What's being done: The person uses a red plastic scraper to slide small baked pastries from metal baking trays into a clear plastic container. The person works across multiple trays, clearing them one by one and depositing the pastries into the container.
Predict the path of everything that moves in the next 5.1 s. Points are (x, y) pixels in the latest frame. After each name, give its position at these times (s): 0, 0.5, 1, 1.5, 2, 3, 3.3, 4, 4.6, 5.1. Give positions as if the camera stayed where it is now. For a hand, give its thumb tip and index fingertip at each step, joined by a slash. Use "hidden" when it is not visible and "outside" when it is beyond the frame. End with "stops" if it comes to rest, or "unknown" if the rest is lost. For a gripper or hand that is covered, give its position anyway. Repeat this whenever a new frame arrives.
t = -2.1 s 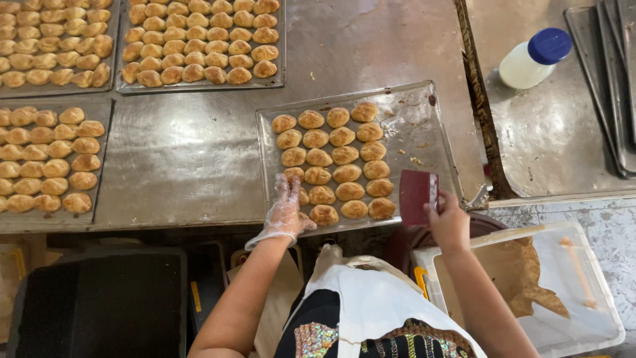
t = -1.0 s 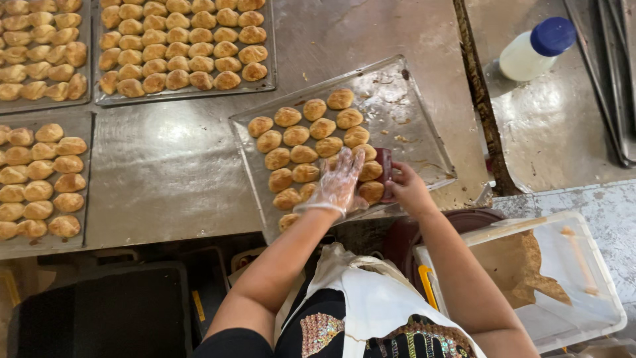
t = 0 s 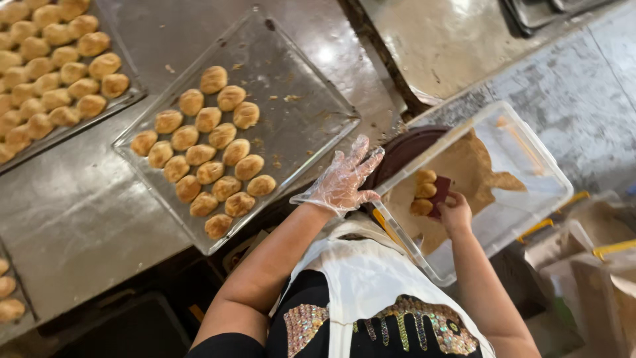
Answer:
red plastic scraper: (437, 196) (397, 126) (359, 110) (317, 106) (313, 105) (422, 158) (432, 214) (372, 147) (288, 167) (288, 170)
metal baking tray: (238, 129) (244, 136) (268, 142) (261, 137) stops
bunch of three golden pastries: (424, 191) (385, 217) hidden hidden hidden hidden hidden hidden hidden hidden
bunch of three golden pastries: (231, 97) (231, 97) (231, 97) (231, 97) (262, 100) (408, 148) (429, 204) (400, 218) hidden hidden
bunch of four golden pastries: (243, 159) (243, 159) (243, 159) (243, 159) (243, 159) (243, 159) (243, 159) (243, 159) (249, 182) (259, 176)
left hand: (377, 199)/(380, 151) (184, 177)/(136, 173) (194, 166)/(154, 154) (209, 165)/(167, 142) (202, 166)/(158, 142) (383, 158)/(400, 120) (409, 222)/(431, 185) (237, 223)/(199, 157) (238, 233)/(200, 168) (260, 216)/(259, 155)
right hand: (438, 201)/(446, 191) (410, 141)/(420, 123) (374, 113)/(376, 99) (336, 103)/(337, 92) (326, 104)/(330, 92) (427, 171)/(430, 159) (437, 217)/(441, 211) (390, 152)/(396, 142) (290, 174)/(297, 167) (288, 177)/(291, 167)

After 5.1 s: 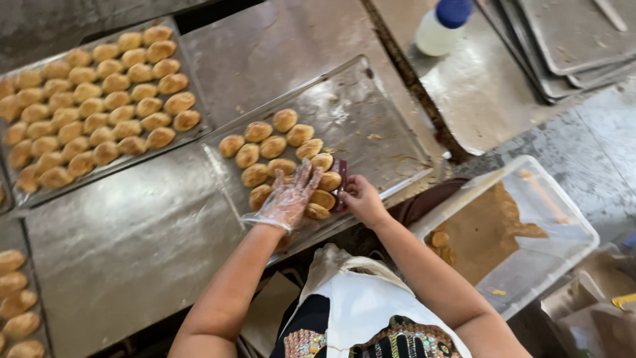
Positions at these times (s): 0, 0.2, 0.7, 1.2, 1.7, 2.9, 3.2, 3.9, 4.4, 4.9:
red plastic scraper: (338, 185) (355, 174) (507, 224) (499, 240) (346, 198) (297, 203) (299, 203) (292, 202) (297, 213) (302, 224)
bunch of four golden pastries: (324, 187) (352, 175) (517, 216) hidden hidden hidden hidden hidden hidden hidden
bunch of golden pastries: hidden hidden (277, 191) (277, 191) (277, 191) (281, 203) (280, 201) (270, 198) (453, 226) (428, 256)
left hand: (315, 228)/(318, 169) (334, 218)/(342, 156) (468, 243)/(504, 200) (474, 253)/(488, 213) (256, 266)/(217, 216) (275, 256)/(240, 210) (270, 256)/(230, 208) (268, 223)/(242, 178) (437, 206)/(443, 204) (337, 236)/(335, 210)
right hand: (338, 191)/(340, 182) (359, 182)/(361, 174) (506, 232)/(505, 223) (513, 236)/(509, 235) (358, 202)/(361, 190) (306, 206)/(307, 193) (309, 205)/(311, 192) (304, 193)/(293, 182) (460, 213)/(457, 197) unknown

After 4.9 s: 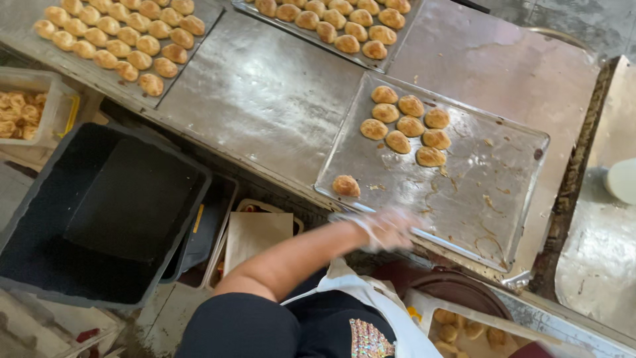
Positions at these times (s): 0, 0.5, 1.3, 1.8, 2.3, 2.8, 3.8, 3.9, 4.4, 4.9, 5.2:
red plastic scraper: (381, 210) (375, 221) (365, 212) (384, 182) (488, 200) (444, 157) (444, 140) (455, 136) (459, 167) (550, 329) outside
bunch of golden pastries: (435, 138) (435, 138) (435, 138) (435, 138) (435, 138) (429, 155) (433, 140) (441, 136) (447, 163) (537, 318) outside
left hand: (407, 246)/(426, 227) (320, 185)/(325, 165) (323, 190)/(327, 165) (359, 181)/(366, 156) (388, 172)/(381, 110) (383, 174)/(376, 108) (415, 154)/(455, 103) (425, 147)/(467, 99) (427, 173)/(482, 134) (537, 326)/(582, 312) outside

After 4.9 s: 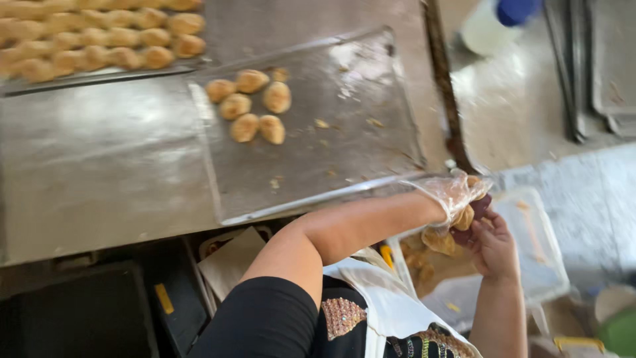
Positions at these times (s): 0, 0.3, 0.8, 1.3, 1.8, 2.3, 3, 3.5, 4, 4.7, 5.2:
red plastic scraper: (473, 217) (467, 271) (506, 208) (320, 142) (304, 140) (313, 138) (291, 150) (416, 211) (450, 288) (354, 164) (276, 132)
metal baking tray: (306, 124) (306, 124) (306, 124) (343, 148) (337, 147) (317, 153) stops
bunch of golden pastries: (457, 217) (454, 270) (450, 268) hidden hidden hidden hidden hidden hidden hidden hidden
bunch of five golden pastries: (254, 107) (254, 107) (254, 107) (285, 126) (282, 130) (289, 131) (277, 147) (410, 208) (443, 260) hidden hidden
single golden pastry: (220, 91) (220, 91) (220, 91) (220, 91) (220, 91) (220, 91) (220, 91) (220, 91) (220, 91) (220, 91) (251, 120)
left hand: (460, 224)/(486, 189) (485, 250)/(470, 261) (371, 201)/(379, 146) (252, 140)/(251, 91) (259, 144)/(257, 95) (275, 94)/(285, 82) (270, 186)/(257, 124) (378, 237)/(405, 182) (437, 294)/(450, 259) (249, 148)/(236, 117) (253, 138)/(249, 111)
right hand: (475, 224)/(476, 211) (471, 276)/(473, 268) (509, 225)/(521, 217) (329, 146)/(339, 136) (308, 138)/(314, 130) (320, 138)/(328, 133) (299, 152)/(301, 143) (419, 222)/(421, 207) (462, 288)/(460, 288) (369, 166)/(375, 153) (286, 128)/(287, 117)

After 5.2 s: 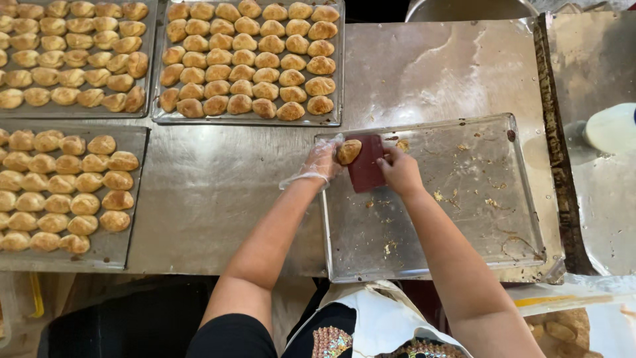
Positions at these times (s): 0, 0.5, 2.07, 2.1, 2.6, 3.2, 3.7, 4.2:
red plastic scraper: (366, 163) (486, 266) outside outside outside outside outside hidden
metal baking tray: (427, 199) (427, 199) outside outside outside outside outside outside
single golden pastry: (349, 151) (509, 258) hidden hidden hidden hidden hidden hidden
left hand: (342, 166)/(343, 140) (421, 254)/(432, 229) outside outside outside/(632, 153) outside (628, 130)/(627, 109) (315, 187)/(314, 174)
right hand: (377, 161)/(379, 150) (505, 281)/(507, 267) outside outside outside outside outside unknown

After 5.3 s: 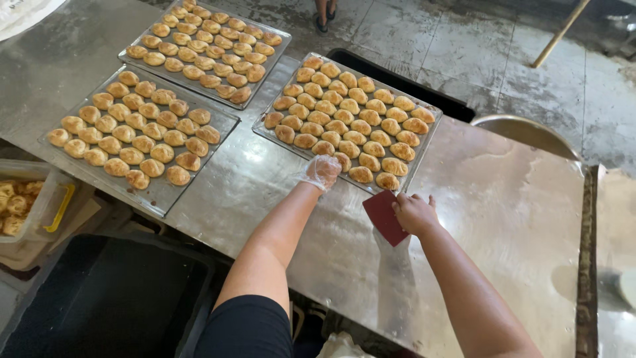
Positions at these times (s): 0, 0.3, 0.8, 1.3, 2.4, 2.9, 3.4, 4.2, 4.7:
red plastic scraper: (387, 217) (411, 282) outside (508, 346) (530, 349) (521, 342) (490, 310) (496, 295) (482, 292)
metal baking tray full of pastries: (348, 123) (368, 176) (421, 252) (432, 257) (440, 237) (440, 237) (440, 237) (452, 218) (448, 224)
left hand: (335, 170)/(335, 171) (356, 223)/(357, 224) (406, 296)/(407, 264) (413, 294)/(403, 242) (415, 291)/(406, 237) (359, 237)/(340, 201) (356, 237)/(338, 195) (360, 233)/(341, 191) (359, 233)/(339, 192)
right hand: (395, 204)/(399, 205) (420, 271)/(425, 269) outside/(493, 357) (531, 348)/(535, 350) (547, 345)/(552, 353) (535, 338)/(535, 345) (510, 311)/(510, 311) (517, 297)/(515, 299) (514, 284)/(511, 286)

